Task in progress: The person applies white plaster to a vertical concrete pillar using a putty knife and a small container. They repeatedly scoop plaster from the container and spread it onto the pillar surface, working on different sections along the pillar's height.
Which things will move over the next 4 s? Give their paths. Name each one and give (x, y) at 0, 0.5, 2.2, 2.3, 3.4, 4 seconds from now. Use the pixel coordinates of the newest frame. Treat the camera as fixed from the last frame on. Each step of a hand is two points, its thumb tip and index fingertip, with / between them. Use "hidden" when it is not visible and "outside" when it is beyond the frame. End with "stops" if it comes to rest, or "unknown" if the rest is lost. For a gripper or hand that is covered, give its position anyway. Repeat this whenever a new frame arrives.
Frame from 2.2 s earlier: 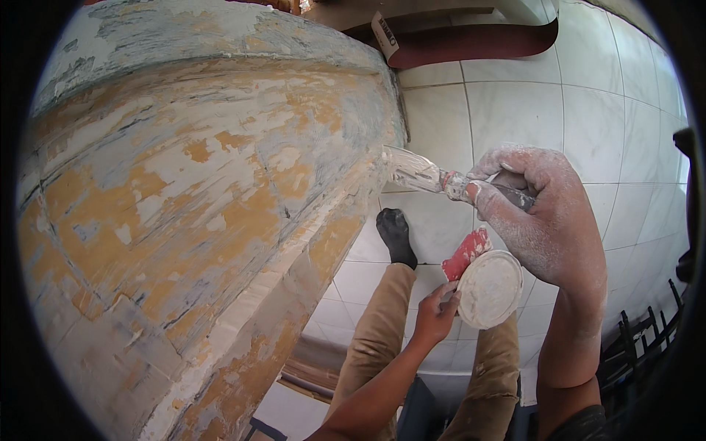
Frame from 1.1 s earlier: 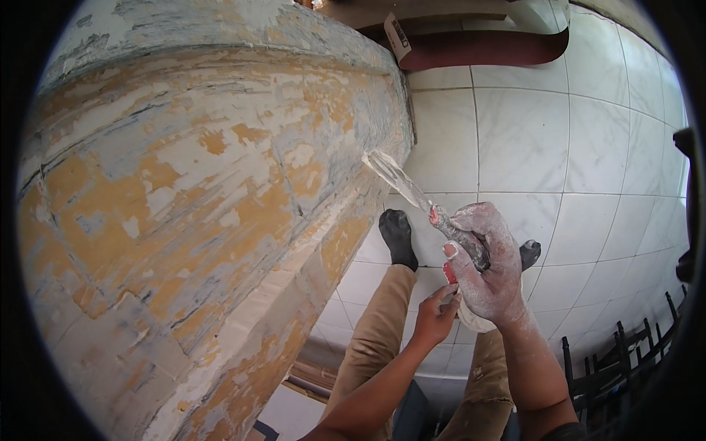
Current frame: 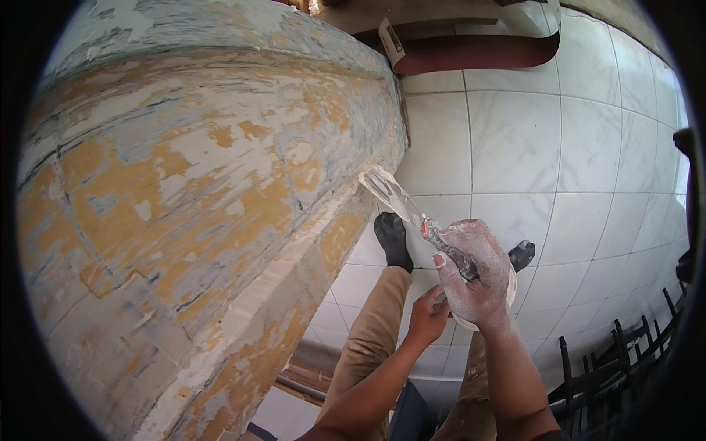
metal putty knife: (421, 224) (420, 209) (383, 172) (399, 166) (391, 226) (412, 234)
round white plaster container: (485, 303) (480, 298) (490, 291) stops
red plastic scraper: (456, 260) (449, 266) (465, 254) (466, 251) (470, 252) (476, 246)
right hand: (438, 259)/(445, 237) (447, 235)/(446, 214) (418, 145)/(446, 118) (439, 144)/(464, 120) (400, 256)/(408, 244) (417, 266)/(427, 254)

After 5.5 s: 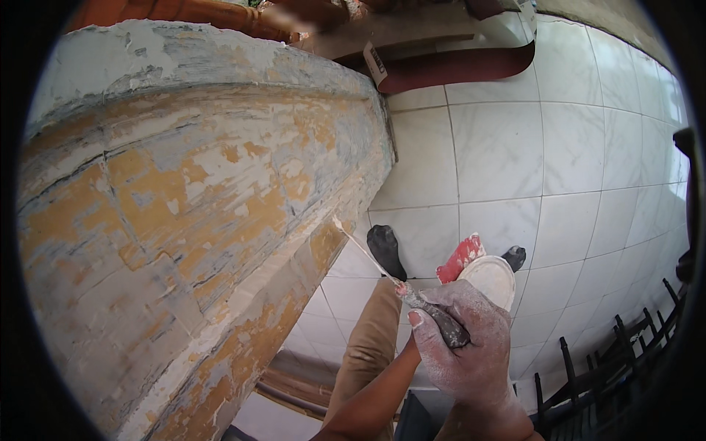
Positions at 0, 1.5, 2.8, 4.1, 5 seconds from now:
metal putty knife: (400, 289) (419, 207) (419, 187) (432, 179) (419, 154)
right hand: (420, 311)/(425, 292) (443, 225)/(450, 212) (446, 206)/(449, 188) (446, 196)/(453, 188) (435, 154)/(442, 150)

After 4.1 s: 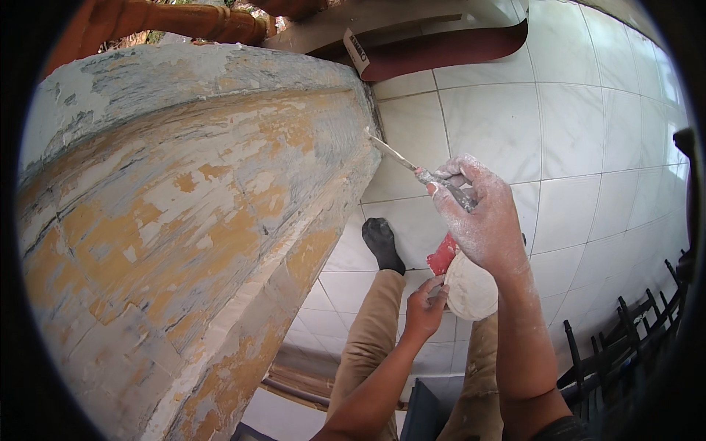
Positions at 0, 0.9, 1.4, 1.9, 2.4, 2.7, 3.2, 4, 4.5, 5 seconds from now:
metal putty knife: (421, 174) (407, 147) (352, 149) (378, 142) (407, 169) (402, 154) (383, 140) (384, 122) (380, 197) (419, 154)
red plastic scraper: (443, 255) (452, 247) (450, 250) (452, 246) (451, 252) (454, 248) (454, 248) (454, 249) (462, 238) (451, 248)
right hand: (437, 193)/(445, 183) (424, 146)/(432, 141) (371, 146)/(381, 140) (397, 146)/(403, 135) (421, 185)/(429, 174) (422, 165)/(415, 141) (408, 148)/(396, 126) (404, 139)/(394, 114) (398, 218)/(387, 200) (439, 165)/(430, 158)

